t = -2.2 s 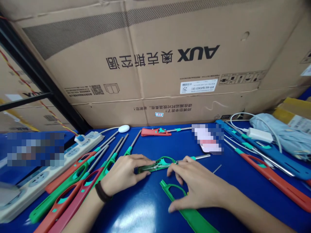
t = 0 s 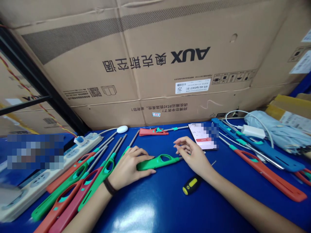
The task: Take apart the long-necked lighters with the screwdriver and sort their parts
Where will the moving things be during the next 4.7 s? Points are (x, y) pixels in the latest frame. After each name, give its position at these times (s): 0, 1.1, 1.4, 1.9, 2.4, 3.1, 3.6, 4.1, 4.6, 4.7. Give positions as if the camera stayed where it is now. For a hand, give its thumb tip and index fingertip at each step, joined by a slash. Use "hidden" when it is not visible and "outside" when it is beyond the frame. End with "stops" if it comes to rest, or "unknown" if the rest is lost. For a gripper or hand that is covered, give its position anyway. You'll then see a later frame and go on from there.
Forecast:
green lighter casing half: (156, 162) (154, 159) (154, 160) (154, 161) (154, 161) (157, 159) (157, 162) (164, 167) stops
left hand: (155, 172)/(156, 159) (152, 165)/(151, 157) (151, 169)/(152, 157) (150, 169)/(150, 159) (150, 170)/(148, 161) (147, 166)/(150, 158) (148, 167)/(151, 159) (162, 168)/(168, 167) (162, 170)/(164, 167) (161, 170)/(162, 168)
right hand: (176, 146)/(175, 144) (172, 158)/(171, 155) (172, 159)/(172, 157) (172, 160)/(171, 158) (173, 160)/(173, 162) (174, 161)/(171, 158) (174, 163)/(171, 160) (176, 167)/(172, 165) (174, 170)/(170, 166) (174, 171)/(169, 166)

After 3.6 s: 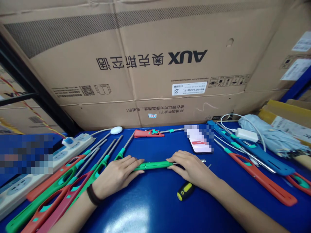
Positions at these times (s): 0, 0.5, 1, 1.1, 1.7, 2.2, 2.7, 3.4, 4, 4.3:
green long-necked lighter body: (158, 166) (163, 169) (162, 170) (162, 171) (162, 172) (161, 171) (162, 168) stops
green lighter casing half: (152, 166) (158, 171) (158, 171) (159, 171) (159, 173) (155, 172) (158, 169) (158, 168) stops
left hand: (142, 171)/(145, 162) (156, 172)/(163, 171) (156, 174)/(158, 171) (155, 175)/(156, 172) (155, 178)/(161, 171) (156, 178)/(161, 167) (154, 173)/(159, 169) (155, 173)/(157, 167) (154, 171)/(158, 166) (155, 171)/(160, 165)
right hand: (169, 167)/(166, 164) (171, 171)/(167, 169) (169, 175)/(164, 170) (168, 175)/(164, 170) (168, 175)/(163, 171) (169, 173)/(164, 169) (169, 171)/(164, 165) stops

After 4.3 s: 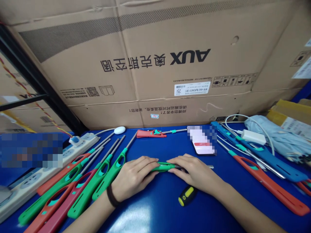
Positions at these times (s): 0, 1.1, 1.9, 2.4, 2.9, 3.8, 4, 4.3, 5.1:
green lighter casing half: (161, 168) (154, 167) (153, 163) (155, 167) (156, 169) (153, 168) (153, 168) (153, 168) (151, 168)
left hand: (156, 172)/(161, 166) (152, 174)/(154, 163) (153, 166)/(151, 164) (156, 180)/(158, 162) (155, 179)/(157, 164) (149, 176)/(154, 165) stops
right hand: (171, 171)/(166, 164) (174, 167)/(172, 164) (177, 164)/(175, 165) (170, 173)/(166, 163) (171, 175)/(166, 164) (172, 171)/(168, 166) (172, 171)/(169, 167) (173, 172)/(169, 170) (171, 170)/(165, 167)

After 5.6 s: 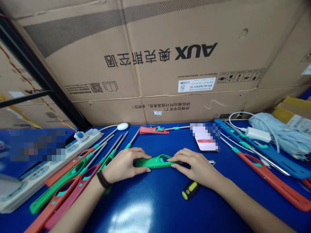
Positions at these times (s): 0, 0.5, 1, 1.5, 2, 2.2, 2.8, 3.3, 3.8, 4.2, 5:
right hand: (174, 165)/(168, 163) (179, 168)/(172, 158) (180, 163)/(178, 158) (179, 162)/(175, 163) (178, 163)/(173, 159) (177, 166)/(173, 161) (177, 165)/(173, 163) (176, 162)/(173, 160) (177, 162)/(173, 160) (179, 164)/(178, 161) (183, 160)/(179, 162)

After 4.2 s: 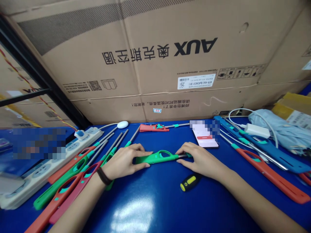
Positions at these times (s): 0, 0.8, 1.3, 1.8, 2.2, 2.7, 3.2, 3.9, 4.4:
green lighter casing half: (155, 158) (154, 157) (153, 159) (153, 159) (154, 160) (154, 160) (153, 157) (150, 152) (156, 149)
left hand: (149, 165)/(154, 153) (149, 164)/(153, 154) (147, 167)/(154, 154) (148, 167)/(153, 155) (148, 168)/(154, 156) (148, 168)/(155, 156) (148, 165)/(153, 157) (154, 162)/(155, 147) (156, 167)/(159, 153)
right hand: (179, 160)/(178, 157) (183, 156)/(178, 159) (184, 157)/(179, 159) (182, 157)/(177, 159) (182, 159)/(177, 159) (183, 159)/(181, 159) (183, 155)/(181, 156) stops

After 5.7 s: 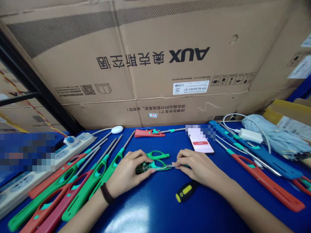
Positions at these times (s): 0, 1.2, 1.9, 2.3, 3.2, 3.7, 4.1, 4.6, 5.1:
green long-necked lighter body: (158, 166) (157, 166) (157, 167) (157, 168) (156, 168) (153, 168) (152, 167) (154, 170) (155, 171)
green lighter casing half: (152, 156) (152, 156) (152, 156) (152, 156) (152, 156) (144, 158) (143, 156) (145, 165) (145, 168)
left hand: (154, 171)/(153, 164) (152, 168)/(152, 165) (149, 168)/(153, 163) (149, 168)/(152, 164) (151, 171)/(152, 164) (138, 163)/(143, 156) (139, 163)/(138, 157) (139, 175)/(140, 165) (138, 176)/(138, 167)
right hand: (177, 166)/(174, 168) (178, 167)/(174, 169) (177, 167)/(173, 169) (177, 168)/(175, 171) (175, 168)/(166, 172) (174, 168)/(166, 170) (175, 169)/(167, 172) (172, 167)/(167, 171) (173, 166)/(167, 164)

